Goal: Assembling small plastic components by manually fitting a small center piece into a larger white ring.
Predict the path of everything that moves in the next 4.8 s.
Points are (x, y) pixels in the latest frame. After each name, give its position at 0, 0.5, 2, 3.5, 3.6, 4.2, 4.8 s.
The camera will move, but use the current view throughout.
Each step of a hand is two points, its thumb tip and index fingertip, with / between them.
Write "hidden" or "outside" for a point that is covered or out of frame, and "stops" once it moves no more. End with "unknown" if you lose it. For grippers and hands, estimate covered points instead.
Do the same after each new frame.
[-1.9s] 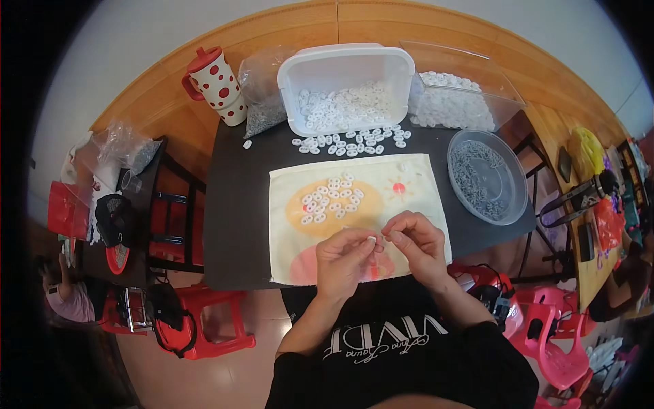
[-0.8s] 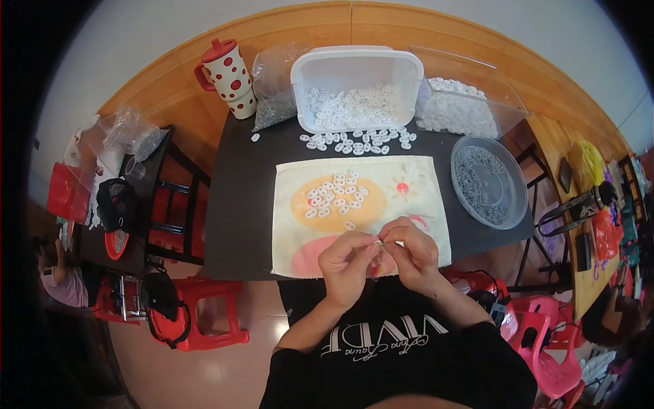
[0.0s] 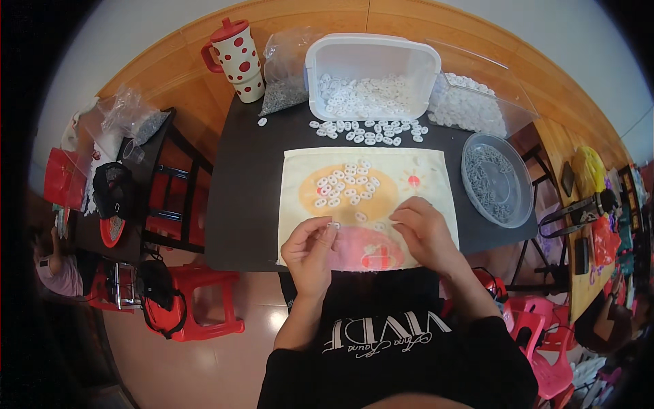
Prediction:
white oval plastic ring: (379, 226) hidden (394, 215) (395, 216) (395, 216) (392, 219) (390, 221)
small white center piece: (335, 226) (352, 229) (388, 221) (381, 217) (381, 217) (384, 220) (386, 220)
left hand: (333, 229)/(330, 217) (348, 231)/(347, 222) (383, 226)/(382, 216) (378, 223)/(379, 210) (378, 223)/(379, 210) (384, 227)/(386, 212) (382, 224)/(387, 211)

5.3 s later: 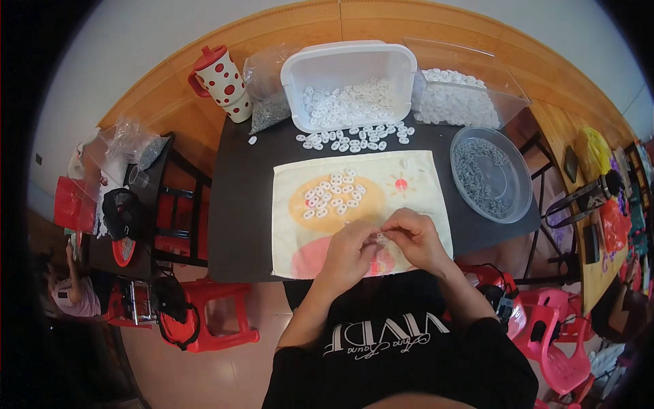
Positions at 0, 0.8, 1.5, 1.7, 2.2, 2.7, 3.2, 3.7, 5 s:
left hand: (376, 244)/(377, 231) (370, 246)/(375, 239) (370, 248)/(376, 239) (372, 250)/(379, 239) (373, 257)/(378, 240) (371, 253)/(375, 242) (371, 257)/(373, 247) (369, 253)/(374, 234) (337, 241)/(327, 225)
right hand: (389, 235)/(385, 230) (394, 242)/(386, 240) (396, 247)/(386, 238) (394, 251)/(386, 239) (386, 262)/(384, 246) (383, 264)/(383, 247) (383, 263)/(381, 247) (395, 247)/(393, 238) (374, 187)/(369, 181)

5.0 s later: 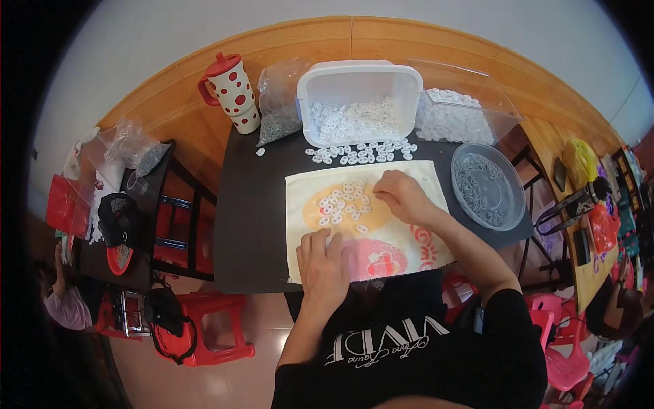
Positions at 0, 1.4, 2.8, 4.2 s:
left hand: (346, 252)/(337, 236) (379, 246)/(379, 233) (329, 165)/(322, 166) (345, 132)/(342, 129)
right hand: (379, 200)/(374, 195) (479, 185)/(476, 182) (415, 238)/(419, 233) (411, 239)/(416, 235)

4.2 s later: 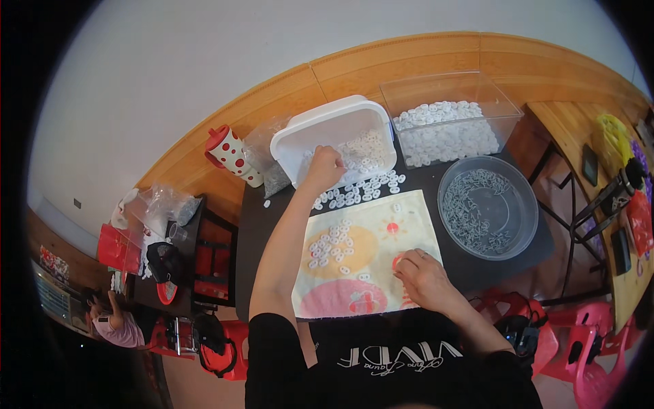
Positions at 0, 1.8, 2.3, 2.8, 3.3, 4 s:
small white center piece: hidden (365, 284) (342, 278) (327, 279) (347, 278) (362, 284)
left hand: (343, 171)/(339, 169) (361, 289)/(362, 283) (341, 284)/(339, 273) (323, 281)/(322, 277) (344, 283)/(341, 268) (358, 286)/(356, 268)
right hand: (400, 276)/(403, 272) (373, 284)/(370, 285) (389, 265)/(383, 260) (378, 280)/(373, 275) (394, 271)/(390, 262) (380, 270)/(378, 266)

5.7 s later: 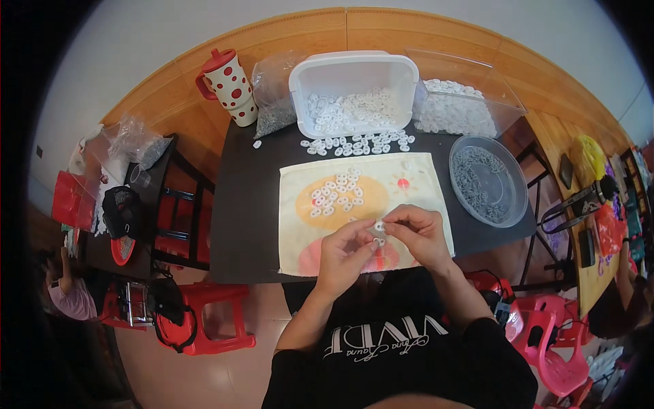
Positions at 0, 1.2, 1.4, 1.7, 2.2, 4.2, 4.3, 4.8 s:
white oval plastic ring: (379, 226) (375, 238) (374, 240) (372, 242) hidden (460, 73) hidden hidden
left hand: (375, 244)/(374, 220) (370, 244)/(374, 230) (368, 246)/(374, 234) (364, 248)/(372, 235) (363, 252)/(371, 242) (369, 252)/(372, 236) (369, 251)/(371, 234) (374, 253)/(375, 237)
right hand: (388, 230)/(385, 224) (385, 240)/(383, 237) (386, 243)/(381, 239) (385, 247)/(378, 242) (387, 252)/(380, 250) (464, 86)/(462, 84) (418, 133)/(415, 132) (386, 154)/(385, 150)

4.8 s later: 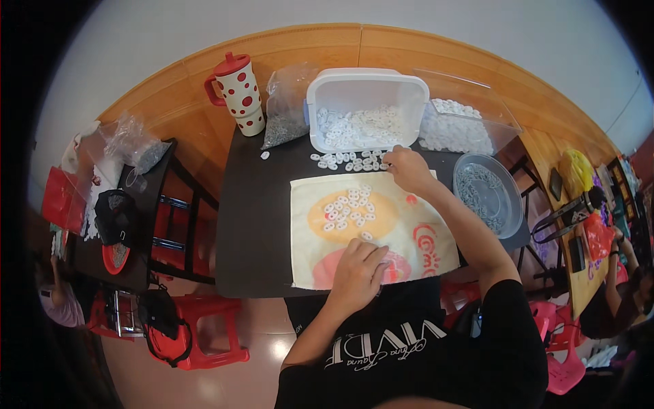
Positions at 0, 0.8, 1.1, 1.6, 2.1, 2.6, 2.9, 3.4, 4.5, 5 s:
white oval plastic ring: (385, 160) hidden hidden hidden hidden hidden hidden (390, 232) (393, 228) (393, 228)
small white center piece: hidden hidden hidden hidden (338, 126) (344, 130) (356, 164) (381, 239) hidden (386, 250)
left hand: (384, 266)/(385, 250) (376, 266)/(381, 254) (332, 203)/(335, 196) (334, 139)/(337, 135) (337, 127)/(336, 126) (344, 131)/(342, 132) (378, 219)/(383, 215) (379, 240)/(383, 231) (377, 259)/(388, 249) (381, 256)/(382, 247)
right hand: (388, 170)/(387, 166) (395, 238)/(392, 231) (400, 243)/(392, 231) (395, 249)/(388, 233) (394, 249)/(391, 236) (394, 248)/(390, 235) (396, 247)/(392, 235) (398, 238)/(394, 232) (481, 200)/(477, 195) (482, 197)/(478, 194)

